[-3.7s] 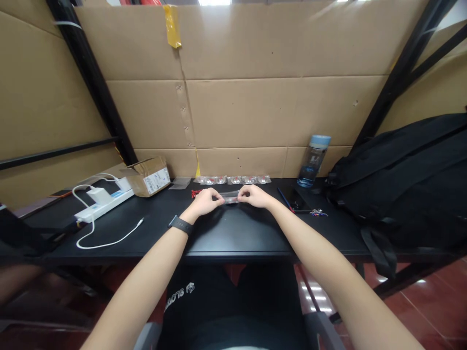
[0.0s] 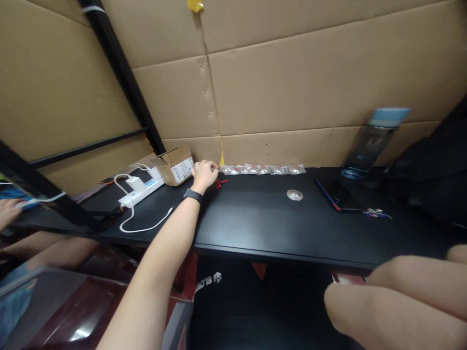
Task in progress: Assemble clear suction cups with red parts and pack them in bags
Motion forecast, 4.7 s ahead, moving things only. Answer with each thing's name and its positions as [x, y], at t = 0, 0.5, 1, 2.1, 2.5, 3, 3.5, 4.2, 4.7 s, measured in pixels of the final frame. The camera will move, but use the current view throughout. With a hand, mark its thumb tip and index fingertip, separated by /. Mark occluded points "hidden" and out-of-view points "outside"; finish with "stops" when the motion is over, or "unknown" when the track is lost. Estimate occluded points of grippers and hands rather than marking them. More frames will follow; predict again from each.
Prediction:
clear suction cup: [295, 194] [295, 194] [295, 194] [294, 190] [281, 183] [273, 174] [273, 176] stops
left hand: [217, 170]/[219, 170] [218, 170]/[221, 171] [229, 180]/[228, 179] [267, 174]/[269, 174] [261, 180]/[262, 177] [264, 177]/[265, 176] [268, 179]/[268, 179] [265, 177]/[265, 179] [264, 178]/[264, 180]

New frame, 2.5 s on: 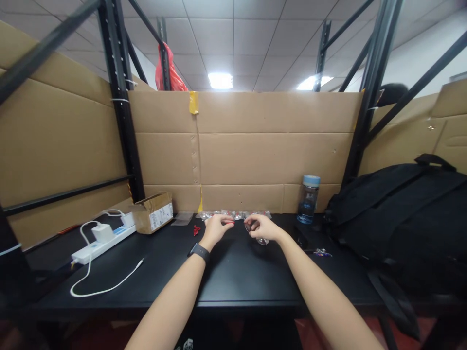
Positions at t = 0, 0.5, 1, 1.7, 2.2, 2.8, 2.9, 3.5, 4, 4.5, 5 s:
clear suction cup: [249, 227] [242, 219] [241, 220] [241, 221] [240, 221] [240, 220] [240, 222] [242, 235] [243, 237] [240, 241] [240, 241]
small red plastic part: [233, 223] [235, 220] [237, 221] [237, 220] [236, 221] [238, 222] [239, 223] [243, 232] [245, 234] stops
left hand: [233, 224]/[234, 221] [235, 221]/[236, 220] [238, 223]/[238, 223] [236, 222]/[236, 223] [235, 223]/[235, 224] [237, 222]/[237, 223] [237, 222]/[237, 224] [243, 239]/[242, 232] [246, 241]/[245, 238] [225, 228]/[229, 228] [199, 228]/[200, 226]
right hand: [252, 234]/[244, 224] [244, 229]/[242, 215] [242, 231]/[240, 216] [238, 230]/[239, 218] [238, 230]/[239, 220] [239, 224]/[239, 224] [239, 224]/[240, 226] [243, 232]/[243, 233] [245, 233]/[245, 233] [258, 242]/[251, 233] [265, 245]/[256, 236]

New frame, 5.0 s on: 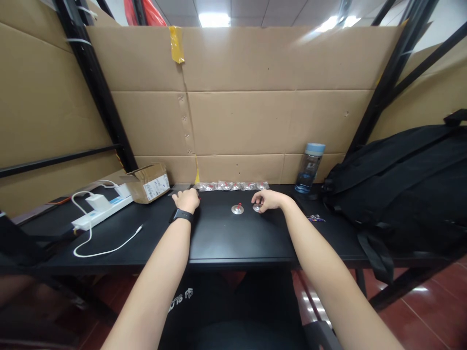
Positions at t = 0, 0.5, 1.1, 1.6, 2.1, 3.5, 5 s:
clear suction cup: [258, 207] [257, 204] [255, 199] [245, 191] [243, 188] [235, 188] [235, 189]
small red plastic part: hidden [205, 199] [229, 195] [236, 193] [236, 189] [231, 189] [228, 191]
left hand: [196, 199]/[197, 197] [200, 198]/[203, 200] [228, 194]/[227, 195] [234, 194]/[235, 194] [235, 190]/[236, 191] [231, 188]/[232, 190] [231, 190]/[232, 192]
right hand: [261, 213]/[253, 205] [261, 212]/[253, 204] [255, 204]/[248, 200] [246, 196]/[240, 190] [238, 197]/[238, 185] [233, 197]/[234, 186] [232, 196]/[235, 187]

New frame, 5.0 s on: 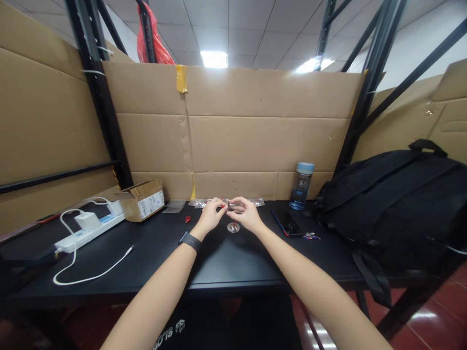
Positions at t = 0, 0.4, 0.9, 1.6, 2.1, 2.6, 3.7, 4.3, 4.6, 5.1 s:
clear suction cup: [233, 227] [233, 227] [233, 227] [233, 227] [233, 227] [233, 227] [233, 227] [232, 228] [235, 226] [233, 214]
small red plastic part: [236, 225] [236, 225] [236, 225] [236, 225] [236, 225] [236, 225] hidden [237, 223] [237, 219] [237, 213]
clear suction cup: [231, 207] [231, 205] [232, 206] [231, 207] [231, 206] [229, 206] [231, 220] [222, 225] [220, 224] [225, 217]
small red plastic part: [224, 208] [226, 206] [225, 205] [225, 207] [226, 207] [226, 206] [230, 215] [220, 220] [220, 217] [221, 214]
left hand: [227, 207]/[228, 209] [227, 206]/[228, 209] [227, 206]/[228, 208] [228, 208]/[229, 208] [227, 208]/[230, 208] [228, 206]/[228, 207] [231, 222]/[232, 218] [223, 220]/[223, 222] [219, 220]/[219, 222] [221, 215]/[222, 218]
right hand: [228, 214]/[231, 204] [228, 214]/[232, 203] [229, 214]/[232, 203] [230, 214]/[233, 203] [229, 214]/[232, 204] [230, 208]/[229, 205] [233, 217]/[233, 218] [233, 229]/[233, 227] [238, 225]/[239, 225] [237, 214]/[238, 216]

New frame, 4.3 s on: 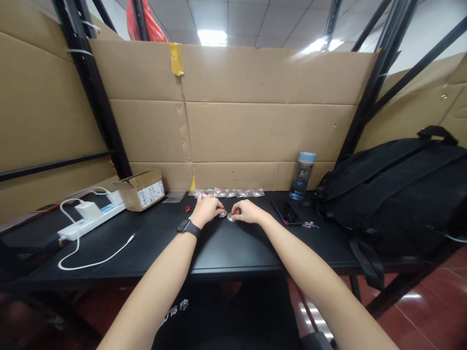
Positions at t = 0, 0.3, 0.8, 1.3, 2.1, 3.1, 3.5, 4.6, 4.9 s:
clear suction cup: [232, 217] [235, 215] [233, 203] [231, 200] [226, 210] [225, 209] [222, 212] [238, 210] [237, 212]
small red plastic part: [236, 212] [236, 208] [236, 202] [235, 200] [231, 209] [230, 207] [226, 211] [241, 208] hidden
clear suction cup: [222, 214] [220, 213] [225, 206] [227, 201] [223, 210] [220, 211] [218, 213] [234, 213] [234, 214]
small red plastic part: [220, 209] [220, 207] [221, 203] [222, 200] [219, 209] [218, 213] hidden hidden hidden
small clear plastic bag: hidden hidden hidden hidden hidden [175, 195] [212, 201] [224, 208] [225, 208]
left hand: [223, 209]/[223, 211] [218, 209]/[218, 211] [221, 205]/[222, 208] [228, 201]/[228, 203] [224, 214]/[223, 214] [175, 189]/[175, 190] [216, 203]/[216, 205] [225, 223]/[233, 219] [223, 227]/[233, 221]
right hand: [233, 218]/[232, 216] [238, 214]/[238, 214] [237, 203]/[237, 205] [234, 199]/[234, 201] [228, 216]/[225, 212] [223, 216]/[221, 207] [221, 220]/[215, 210] [236, 218]/[235, 210] [237, 220]/[235, 214]

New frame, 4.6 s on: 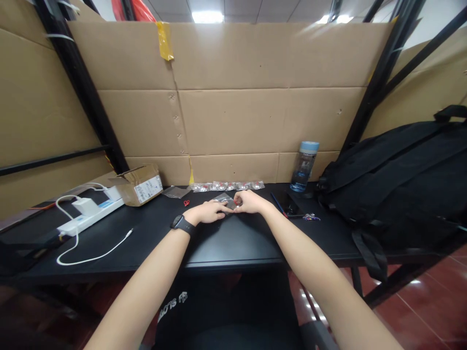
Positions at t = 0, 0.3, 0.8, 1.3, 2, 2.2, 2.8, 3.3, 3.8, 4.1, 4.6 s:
left hand: [224, 217]/[232, 212] [222, 220]/[232, 214] [222, 221]/[233, 215] [223, 222]/[233, 214] [223, 222]/[233, 215] [223, 222]/[233, 215] [217, 212]/[229, 212] [221, 202]/[218, 202] [218, 205]/[222, 196] [217, 208]/[220, 204] [224, 199]/[223, 199]
right hand: [235, 212]/[234, 204] [236, 213]/[234, 207] [234, 213]/[233, 209] [239, 214]/[233, 206] [233, 212]/[233, 206] [234, 210]/[233, 205] [230, 202]/[230, 197] [232, 201]/[232, 201] [233, 202]/[230, 194] [232, 208]/[225, 202] [228, 198]/[226, 194]

